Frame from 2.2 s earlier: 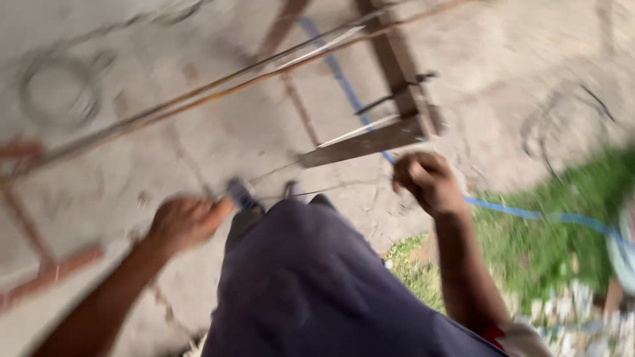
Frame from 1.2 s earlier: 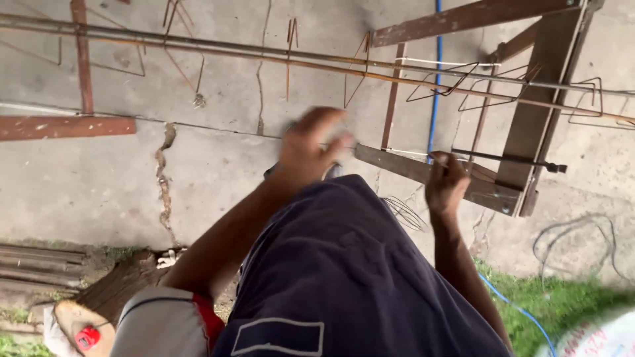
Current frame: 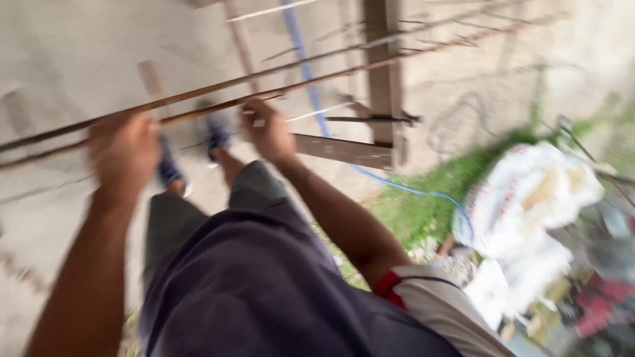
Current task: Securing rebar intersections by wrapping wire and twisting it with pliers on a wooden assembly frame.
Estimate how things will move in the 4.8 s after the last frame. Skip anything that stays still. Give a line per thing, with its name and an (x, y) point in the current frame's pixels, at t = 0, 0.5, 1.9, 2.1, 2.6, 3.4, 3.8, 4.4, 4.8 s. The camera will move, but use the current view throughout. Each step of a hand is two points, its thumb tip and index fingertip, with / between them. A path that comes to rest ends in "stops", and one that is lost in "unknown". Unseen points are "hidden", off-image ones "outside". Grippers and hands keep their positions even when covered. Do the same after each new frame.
thin tie wire: hidden (211, 49) (230, 152) (224, 144) (232, 154) (250, 158) (228, 135) (160, 65) (253, 139)
rusty rebar cage with stirrups: (213, 97) (222, 97) (190, 98) (187, 102) (189, 103) (186, 104) (187, 104) (189, 104) (193, 103)
left hand: (151, 122)/(152, 122) (150, 121)/(149, 131) (187, 128)/(173, 130) (177, 150)/(182, 124) (172, 143)/(182, 141) (187, 136)/(185, 135) (193, 132)/(185, 133) (209, 139)/(185, 127) (216, 134)/(190, 128)
right hand: (245, 114)/(243, 112) (245, 96)/(245, 102) (232, 79)/(217, 78) (234, 75)/(220, 77) (230, 79)/(219, 79) (180, 73)/(178, 66) (151, 84)/(144, 75) (167, 89)/(162, 78) (166, 82)/(163, 78)

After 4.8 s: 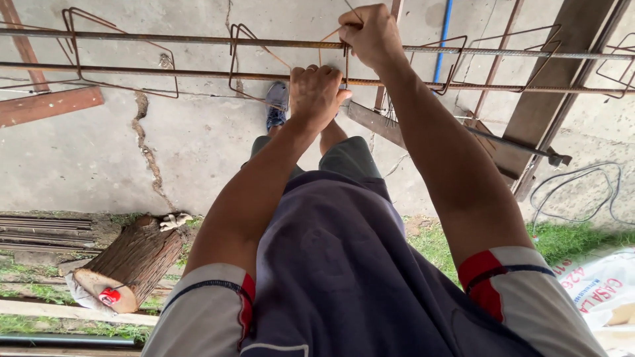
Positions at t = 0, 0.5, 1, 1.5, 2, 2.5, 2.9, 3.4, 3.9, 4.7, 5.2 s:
thin tie wire: (387, 111) (386, 113) (387, 112) (384, 97) (381, 121) (350, 131) (337, 93) (338, 85) (338, 83) (303, 134) (305, 130)
rusty rebar cage with stirrups: (332, 61) (333, 65) (331, 62) (332, 60) (324, 62) (318, 60) (319, 60) (316, 61) (319, 62) (323, 63) (325, 62)
left hand: (352, 95)/(334, 81) (348, 95)/(334, 92) (349, 95)/(338, 70) (350, 93)/(348, 61) (344, 91)/(347, 58) (341, 93)/(345, 61) (337, 94)/(342, 68) (340, 92)/(342, 63) (341, 88)/(343, 63) (339, 78)/(344, 82) (338, 97)/(328, 78)
right hand: (340, 31)/(339, 26) (348, 32)/(349, 38) (345, 29)/(340, 31) (359, 10)/outside (400, 145)/(383, 148) (354, 147)/(349, 142) (340, 95)/(339, 91) (336, 91)/(336, 81) (336, 88)/(333, 88) stops

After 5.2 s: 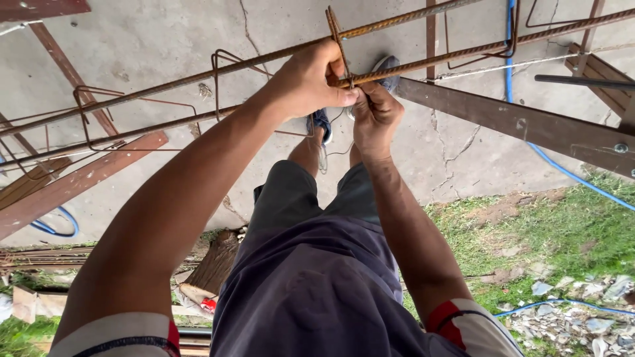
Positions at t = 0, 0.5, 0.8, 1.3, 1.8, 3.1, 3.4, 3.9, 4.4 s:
thin tie wire: (324, 149) (321, 151) (331, 152) (345, 156) (338, 155) (347, 172) (344, 175) (344, 175) (338, 182)
left hand: (356, 98)/(336, 79) (342, 99)/(330, 84) (337, 86)/(329, 81) (349, 69)/(355, 69) (338, 74)/(347, 61) (346, 77)/(345, 44) (340, 71)/(336, 44) (342, 97)/(355, 72) (343, 93)/(353, 87)

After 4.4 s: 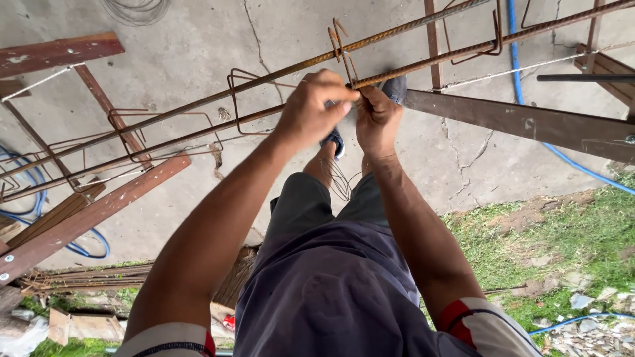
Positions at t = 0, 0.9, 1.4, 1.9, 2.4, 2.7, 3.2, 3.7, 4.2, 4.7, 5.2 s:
long black tying pliers: (587, 77) (587, 77) (587, 77) (587, 77) (587, 77) (587, 77) (587, 77) outside (611, 288) (342, 242) (301, 210)
thin tie wire: (340, 178) (366, 104) (351, 112) (346, 122) (373, 232) (388, 206) (340, 175) stops
rusty rebar cage with stirrups: (332, 67) (321, 75) (320, 76) (322, 80) (327, 76) (324, 77) (328, 71) (324, 76) (319, 70) (330, 72) (327, 75)
left hand: (346, 104)/(355, 99) (366, 80)/(360, 96) (363, 80)/(358, 96) (362, 82)/(346, 101) (367, 81)/(350, 101) (366, 79)/(358, 96) (352, 78)/(346, 89) (354, 84)/(352, 96) (362, 78)/(356, 88) (369, 76)/(360, 92) (372, 79)/(346, 87)
right hand: (354, 92)/(354, 93) (368, 113)/(370, 127) (353, 124)/(347, 116) (342, 130)/(342, 106) (369, 127)/(354, 107) (337, 141)/(340, 113) (603, 156)/(606, 144) outside outside (402, 208)/(397, 197) (383, 192)/(386, 171)

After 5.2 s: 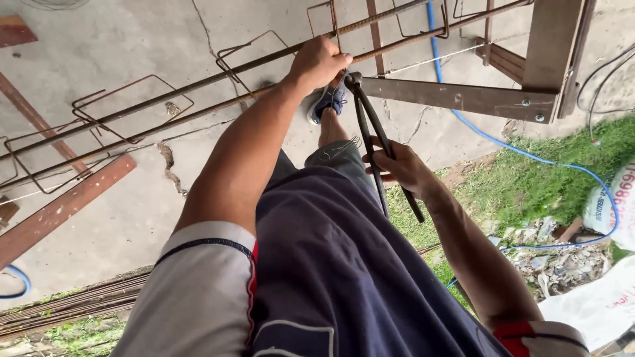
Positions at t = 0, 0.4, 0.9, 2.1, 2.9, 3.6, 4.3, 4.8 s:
long black tying pliers: (379, 144) (376, 140) (374, 140) (353, 136) (359, 149) (352, 143) (375, 138) (358, 144)
thin tie wire: (342, 147) (342, 147) (342, 147) (363, 119) (392, 100) (419, 114) (411, 109) (407, 106)
rusty rebar cage with stirrups: (308, 58) (305, 59) (304, 58) (295, 59) (301, 59) (296, 65) stops
right hand: (375, 155)/(371, 139) (369, 153)/(371, 155) (367, 153)/(366, 154) (344, 163)/(350, 158) (371, 195)/(351, 165) (349, 187)/(344, 183) (383, 181)/(370, 180) (362, 184)/(341, 183)

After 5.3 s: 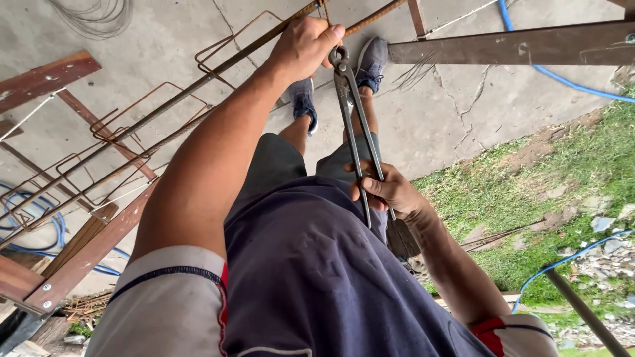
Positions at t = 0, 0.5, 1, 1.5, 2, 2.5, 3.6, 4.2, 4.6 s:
long black tying pliers: (359, 134) (361, 135) (362, 120) (357, 130) (348, 135) (359, 118) (362, 121) (352, 107) (353, 128)
thin tie wire: (415, 73) (399, 77) hidden hidden hidden (149, 94) (252, 159) hidden hidden
rusty rebar cage with stirrups: (280, 48) (281, 48) (277, 50) (279, 49) (275, 49) (278, 48) (304, 32) stops
left hand: (340, 27)/(336, 48) (342, 24)/(338, 45) (340, 27)/(337, 48) (340, 27)/(336, 48) (342, 26)/(340, 45) (339, 26)/(336, 50) (293, 144)/(285, 125) (393, 104)/(358, 97) (377, 109)/(363, 107)
right hand: (363, 181)/(346, 171) (377, 189)/(353, 175) (369, 164)/(373, 169) (357, 189)/(355, 175) (370, 188)/(356, 195) (366, 167)/(375, 170) (351, 184)/(362, 187) (362, 171)/(368, 166) (369, 203)/(352, 167)

